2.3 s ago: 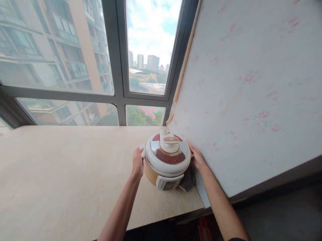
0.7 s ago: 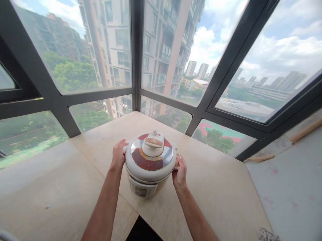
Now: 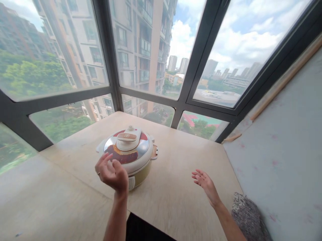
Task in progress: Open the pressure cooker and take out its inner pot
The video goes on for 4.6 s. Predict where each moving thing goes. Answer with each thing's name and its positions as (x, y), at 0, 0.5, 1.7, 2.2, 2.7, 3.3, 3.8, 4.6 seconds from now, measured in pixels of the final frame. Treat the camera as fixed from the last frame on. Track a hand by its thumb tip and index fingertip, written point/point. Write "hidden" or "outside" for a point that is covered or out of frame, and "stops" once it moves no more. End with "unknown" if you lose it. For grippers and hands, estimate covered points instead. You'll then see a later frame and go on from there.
gray patterned cloth: (249, 218) (255, 224) hidden (147, 169) stops
left hand: (114, 161)/(112, 157) (188, 198)/(194, 201) (162, 210)/(167, 211) (111, 191)/(116, 189) (97, 144)/(103, 150) (102, 142)/(103, 149) (102, 143)/(102, 149) (102, 143)/(100, 149)
right hand: (196, 175)/(195, 171) (236, 209)/(246, 201) unknown

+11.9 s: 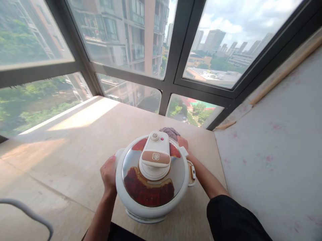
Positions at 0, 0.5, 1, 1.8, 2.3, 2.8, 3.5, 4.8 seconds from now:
white and red cooker lid: (152, 171) (153, 173) (154, 176) (147, 180) (149, 173) (149, 173) (150, 173) hidden
gray patterned cloth: (171, 134) (195, 169) (190, 185) (183, 240) stops
right hand: (177, 142)/(179, 142) (195, 179)/(200, 173) (187, 197)/(193, 190) (149, 174)/(152, 155) (143, 163)/(149, 148) (143, 163)/(149, 149) (143, 156)/(156, 148) unknown

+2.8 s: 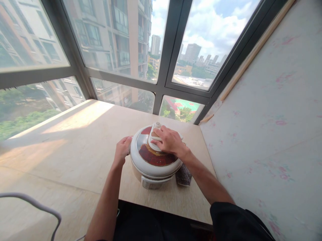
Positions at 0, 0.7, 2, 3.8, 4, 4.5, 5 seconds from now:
white and red cooker lid: (156, 149) (157, 148) hidden (192, 136) stops
gray patterned cloth: (184, 176) (184, 176) (184, 176) (188, 169) (191, 172) (212, 188) (212, 191)

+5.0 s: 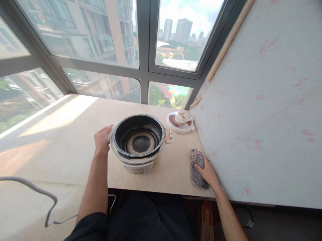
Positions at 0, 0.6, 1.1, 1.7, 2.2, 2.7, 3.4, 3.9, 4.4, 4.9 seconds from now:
black inner pot: (139, 136) (139, 136) (137, 136) (138, 135) (143, 123) (203, 135) (190, 157) (186, 149) (183, 146) (183, 145)
gray patterned cloth: (198, 169) (202, 174) (202, 174) (202, 174) (202, 174) (202, 174) (202, 174) (202, 174) (202, 174) (202, 169)
left hand: (112, 128)/(113, 127) (100, 131)/(97, 128) (114, 134)/(117, 139) (115, 136)/(114, 133) (108, 123)/(109, 117) (181, 142)/(169, 131) (182, 166)/(173, 160) (176, 156)/(170, 152) (173, 154)/(169, 151) (173, 152)/(168, 148)
right hand: (196, 164)/(202, 156) (173, 139)/(173, 132) (161, 131)/(164, 125) (168, 130)/(168, 126) (182, 119)/(179, 111) (239, 135)/(241, 126) (209, 155)/(209, 148) (202, 147)/(203, 141) (199, 141)/(201, 136) (198, 164)/(199, 156)

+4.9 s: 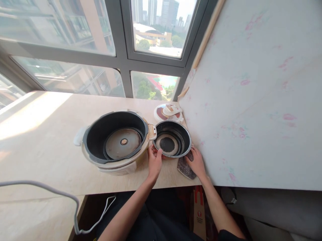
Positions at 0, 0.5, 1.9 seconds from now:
gray patterned cloth: (188, 166) (191, 172) (170, 202)
left hand: (160, 148)/(155, 144) (163, 145)/(158, 141) (160, 180)/(163, 168)
right hand: (187, 156)/(188, 148) (188, 167)/(198, 155) (199, 164)/(193, 167)

